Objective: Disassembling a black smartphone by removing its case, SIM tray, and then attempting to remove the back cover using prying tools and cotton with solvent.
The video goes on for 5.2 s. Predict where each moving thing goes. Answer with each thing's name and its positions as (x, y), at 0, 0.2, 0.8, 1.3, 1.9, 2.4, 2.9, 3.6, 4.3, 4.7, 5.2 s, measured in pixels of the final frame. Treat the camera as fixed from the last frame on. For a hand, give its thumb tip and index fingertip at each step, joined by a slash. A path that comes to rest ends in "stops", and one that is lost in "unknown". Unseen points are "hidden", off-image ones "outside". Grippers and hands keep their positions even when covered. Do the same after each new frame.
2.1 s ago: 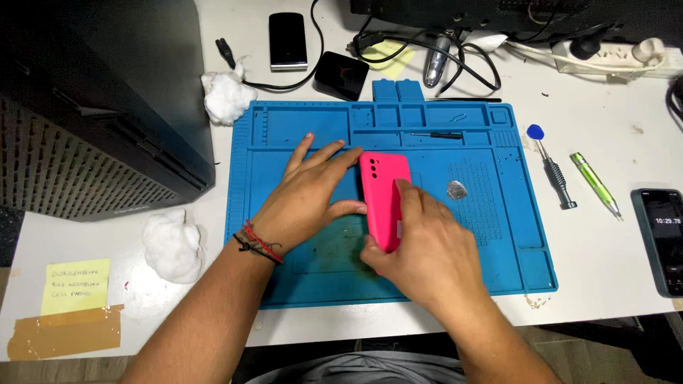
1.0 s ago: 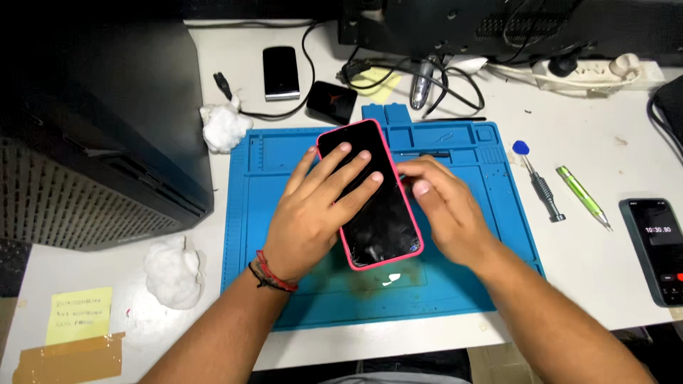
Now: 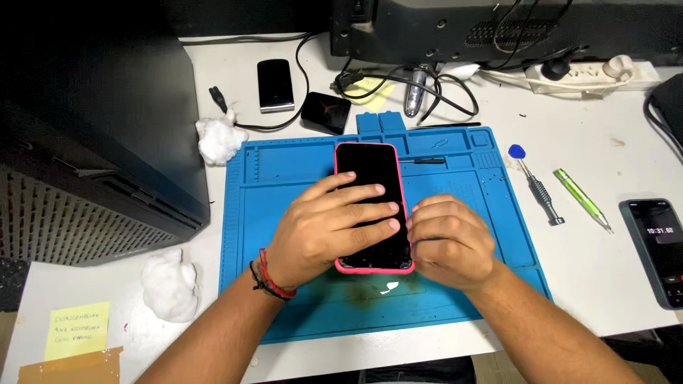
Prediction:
pink phone case: (371, 209) (369, 216) (364, 215) (364, 216) (366, 216) (368, 214) (358, 210) (336, 209) (335, 214) (341, 220) (325, 189)
black smartphone: (371, 208) (369, 215) (364, 214) (364, 215) (366, 215) (368, 213) (358, 209) (336, 208) (337, 211) (344, 214) (326, 188)
left hand: (381, 234)/(397, 228) (376, 239)/(392, 236) (373, 237)/(385, 233) (378, 234)/(386, 232) (379, 233)/(387, 231) (380, 229)/(389, 226) (373, 229)/(388, 211) (375, 220)/(392, 198) (367, 212)/(387, 191) (362, 220)/(386, 193) (358, 206)/(382, 195)
right hand: (398, 235)/(409, 254) (395, 240)/(409, 262) (397, 238)/(409, 265) (395, 242)/(407, 269) (396, 242)/(405, 268) (408, 233)/(410, 262) (407, 232)/(408, 256) (392, 246)/(392, 251) (394, 226)/(397, 242) (395, 232)/(398, 244) (360, 258)/(380, 180)

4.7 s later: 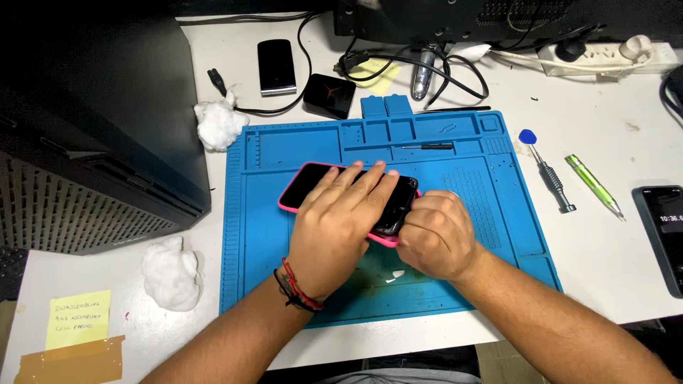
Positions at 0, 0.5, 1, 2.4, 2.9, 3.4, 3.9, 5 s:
pink phone case: (346, 206) (330, 173) (341, 176) (363, 176) (327, 155) (257, 147) (257, 130) (270, 158)
black smartphone: (349, 199) (331, 172) (342, 171) (377, 185) (372, 181) (400, 176) (396, 193) (381, 225)
left hand: (367, 206)/(394, 178) (365, 190)/(389, 179) (356, 177)/(241, 137) (387, 203)/(347, 128) (347, 169)/(324, 110) (290, 168)/(233, 129) (255, 152)/(243, 126) (369, 209)/(357, 168)
right hand: (401, 218)/(405, 231) (366, 245)/(387, 165) (378, 221)/(386, 163) (372, 232)/(372, 178) (378, 238)/(373, 177) (407, 184)/(394, 180) (396, 203)/(390, 191) (390, 221)/(402, 176)

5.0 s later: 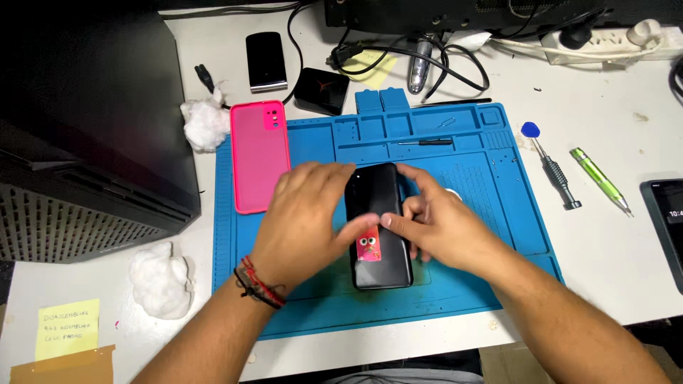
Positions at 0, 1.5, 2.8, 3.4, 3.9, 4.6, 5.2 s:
black smartphone: (378, 226) (331, 238) (335, 241) (335, 242) (335, 240) (336, 237) (340, 238)
SIM ejector pin: (447, 124) hidden hidden hidden hidden (421, 134) (381, 190)
left hand: (364, 210)/(351, 167) (351, 187)/(342, 170) stops
right hand: (386, 221)/(399, 173) (456, 121)/(456, 118) (452, 130)/(459, 124) (461, 125)/(460, 116) (461, 125)/(462, 119) (424, 145)/(429, 133) (389, 187)/(385, 186)

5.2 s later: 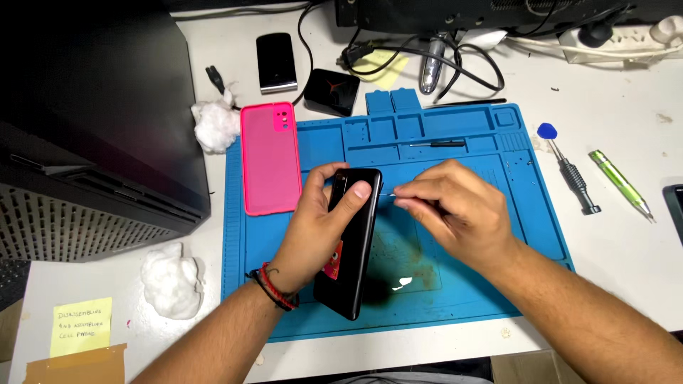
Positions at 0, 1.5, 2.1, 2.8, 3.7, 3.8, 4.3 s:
black smartphone: (348, 242) (355, 233) (363, 235) (386, 237) stops
SIM ejector pin: (391, 195) (388, 190) (422, 155) (452, 123) stops
left hand: (360, 188)/(349, 173) (359, 188)/(327, 167) (341, 194)/(337, 172) (370, 212)/(365, 167) (375, 214)/(356, 176) (394, 229)/(357, 176) (414, 236)/(383, 172)
right hand: (398, 192)/(394, 191) (398, 185)/(397, 187) (460, 130)/(460, 117) (417, 190)/(412, 197) (411, 190)/(409, 199) (410, 189)/(407, 199) (402, 189)/(405, 199)

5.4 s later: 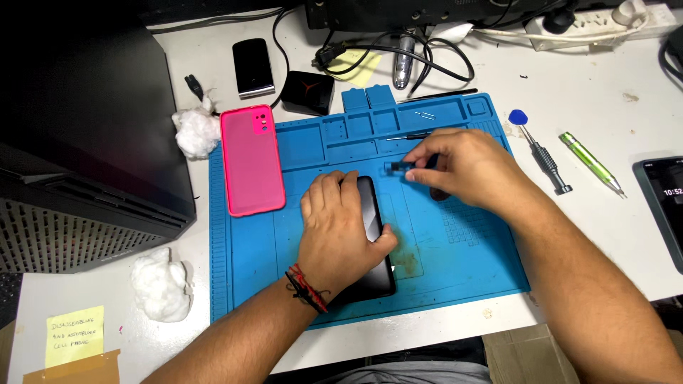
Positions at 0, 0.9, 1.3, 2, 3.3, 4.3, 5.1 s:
black SIM tray: (399, 166) (299, 182) stops
silver metal prying pick: (439, 194) (439, 194) (439, 194) (439, 194) hidden (426, 180) (384, 203)
left hand: (382, 228)/(356, 175) (257, 152)/(261, 144) (292, 200)/(290, 181) (292, 186)/(291, 181) (289, 177)/(315, 145) (320, 206)/(328, 198) (319, 211)/(305, 248)
right hand: (415, 179)/(413, 167) (311, 188)/(312, 174) (330, 181)/(328, 165) (395, 161)/(393, 155) (445, 178)/(440, 161) (424, 192)/(423, 188) (378, 211)/(384, 226)

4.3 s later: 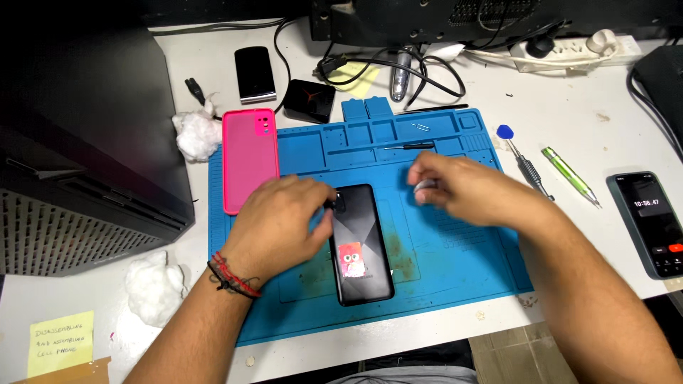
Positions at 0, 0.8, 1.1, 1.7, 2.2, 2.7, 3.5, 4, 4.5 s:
black smartphone: (360, 244) (355, 241) (354, 243) (351, 216) (347, 226) (356, 233) stops
silver metal prying pick: (424, 187) (382, 207) (384, 202) (389, 190) (394, 179) (386, 191) (383, 192) stops
left hand: (322, 209)/(330, 202) (321, 214)/(308, 250) (330, 214)/(319, 241) (363, 223)/(353, 177) (342, 192)/(354, 188) (367, 203)/(368, 193) (368, 201)/(357, 195) (366, 198)/(361, 191) (363, 196)/(358, 190)
right hand: (421, 198)/(420, 195) (378, 216)/(383, 230) (355, 220)/(374, 241) (398, 210)/(374, 207) (391, 180)/(378, 203) (387, 179)/(380, 220) stops

